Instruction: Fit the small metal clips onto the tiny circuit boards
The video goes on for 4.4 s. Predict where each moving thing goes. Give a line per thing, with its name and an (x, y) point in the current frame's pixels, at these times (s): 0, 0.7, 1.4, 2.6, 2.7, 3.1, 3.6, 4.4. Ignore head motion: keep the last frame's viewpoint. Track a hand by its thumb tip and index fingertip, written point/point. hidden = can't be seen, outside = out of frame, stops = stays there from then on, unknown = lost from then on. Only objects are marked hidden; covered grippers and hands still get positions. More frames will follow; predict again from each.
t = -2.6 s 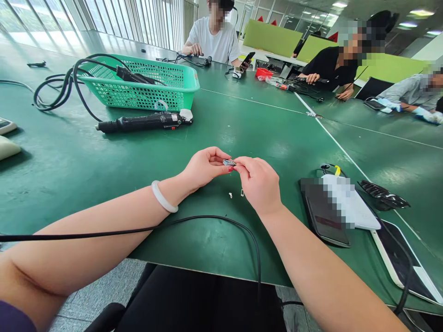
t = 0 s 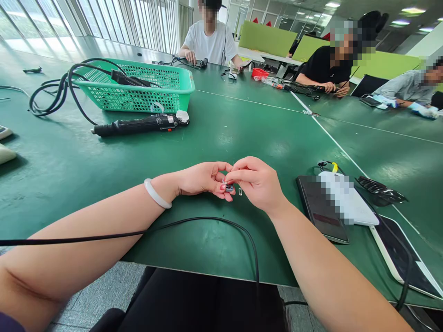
tiny blue circuit board: (229, 188) (225, 181) (224, 178) (223, 167) (225, 166) (222, 165) (222, 167) (220, 164)
small rectangular metal clip: (240, 192) (240, 192) (240, 192) (240, 192) (240, 192) (240, 192) (238, 184) (236, 174)
left hand: (232, 192)/(234, 179) (231, 190)/(233, 179) (230, 187)/(230, 178) (229, 172)/(226, 165) (230, 171)/(226, 165) (226, 171)/(223, 162) (225, 172)/(223, 163) (226, 170)/(225, 159)
right hand: (236, 174)/(225, 183) (232, 179)/(227, 184) (234, 178)/(227, 181) (232, 170)/(221, 164) (234, 168)/(222, 162) (240, 182)/(237, 178) (238, 180)/(235, 184) (239, 175)/(238, 173)

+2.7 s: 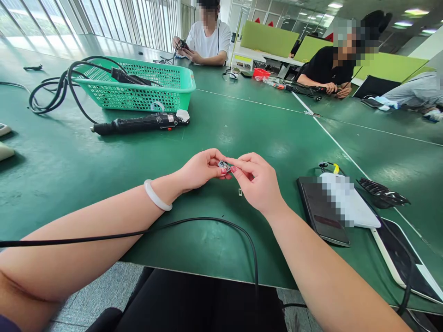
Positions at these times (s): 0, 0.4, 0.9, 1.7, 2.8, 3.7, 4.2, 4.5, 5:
small rectangular metal clip: (240, 192) (240, 192) (238, 184) (236, 173) (236, 183) (228, 170) stops
right hand: (234, 168)/(222, 161) (239, 182)/(237, 178) (237, 180)/(235, 184) (238, 174)/(238, 172) (241, 182)/(240, 184) (234, 169)/(229, 173) stops

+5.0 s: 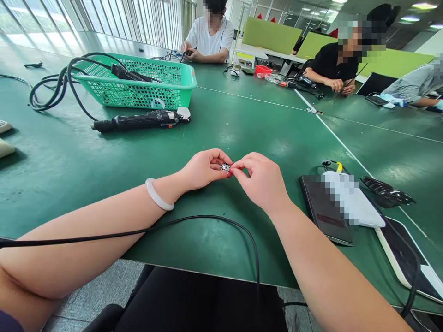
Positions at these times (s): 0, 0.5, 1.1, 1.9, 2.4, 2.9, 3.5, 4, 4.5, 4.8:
tiny blue circuit board: (226, 168) (226, 167) (229, 171) (228, 169) (228, 167) (229, 159) (222, 159) (124, 147) (121, 167) (123, 168)
left hand: (232, 176)/(229, 166) (232, 175)/(229, 164) (234, 179)/(232, 160) (234, 174)/(235, 167) (233, 178)/(235, 159) (231, 176)/(228, 136) (224, 158)/(234, 157) (130, 155)/(138, 151) (120, 165)/(125, 160) (118, 168)/(125, 162)
right hand: (235, 168)/(231, 171) (238, 166)/(235, 164) (234, 175)/(231, 172) (234, 172)/(230, 171) (236, 169)/(231, 167) (235, 162)/(231, 158) (223, 163)/(222, 163) (245, 158)/(244, 158) (240, 166)/(241, 158) (240, 166)/(242, 154)

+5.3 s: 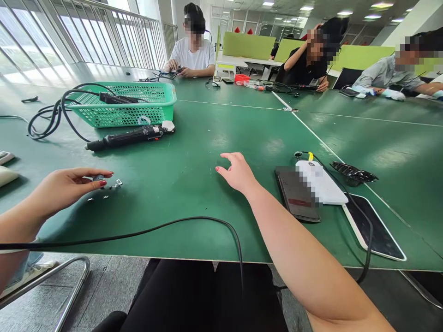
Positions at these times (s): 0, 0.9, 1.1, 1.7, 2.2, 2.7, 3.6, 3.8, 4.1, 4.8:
tiny blue circuit board: (99, 179) (192, 154) (195, 160) (200, 168) (206, 167) (207, 165) (206, 164) (206, 165) (205, 164) (201, 163)
left hand: (107, 183)/(109, 175) (197, 152)/(201, 149) (197, 158)/(201, 156) (204, 168)/(205, 164) (207, 169)/(209, 164) (208, 170)/(212, 160) (208, 171)/(213, 158) (208, 172)/(213, 158) (208, 167)/(212, 159) (205, 166)/(208, 160)
right hand: (218, 167)/(221, 156) (220, 171)/(215, 169) (222, 176)/(214, 177) (215, 171)/(210, 172) (206, 164)/(209, 165) (208, 160)/(211, 164) (208, 161)/(210, 165) (209, 161)/(211, 166) (206, 162)/(209, 166) (215, 175)/(214, 175)

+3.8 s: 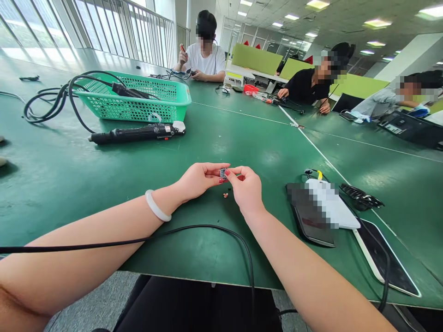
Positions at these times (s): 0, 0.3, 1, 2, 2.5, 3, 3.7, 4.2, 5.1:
tiny blue circuit board: (223, 173) (221, 172) (217, 171) (222, 173) (222, 173) (223, 178) (219, 177) (217, 177) (220, 183)
left hand: (226, 181)/(230, 166) (226, 176)/(229, 167) (222, 174)/(224, 168) (225, 170)/(217, 172) (226, 177)/(223, 170) (230, 183)/(222, 177) (223, 181)/(225, 172) (222, 182)/(221, 178) (223, 187)/(223, 182)
right hand: (226, 170)/(227, 174) (224, 170)/(225, 174) (230, 185)/(227, 184) (226, 171)/(225, 173) (225, 175)/(226, 172) (228, 180)/(228, 175) (240, 180)/(233, 181) (233, 186)/(230, 189) (235, 187)/(233, 192)

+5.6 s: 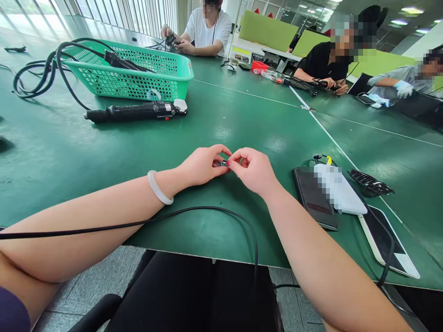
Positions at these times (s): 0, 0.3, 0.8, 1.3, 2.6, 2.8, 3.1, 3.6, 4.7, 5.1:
left hand: (228, 170)/(230, 157) (228, 169)/(231, 154) (229, 170)/(232, 155) (224, 162)/(224, 154) (227, 167)/(230, 162) (228, 167)/(230, 162) (228, 167)/(229, 163) (228, 169)/(227, 165) (222, 175)/(221, 162) (224, 176)/(223, 168)
right hand: (231, 162)/(231, 166) (231, 164)/(230, 169) (233, 164)/(228, 168) (233, 164)/(230, 167) (226, 160)/(232, 162) (227, 161)/(233, 162) (224, 163)/(230, 166) (239, 173)/(238, 174) (241, 171)/(240, 175) (243, 169)/(240, 175)

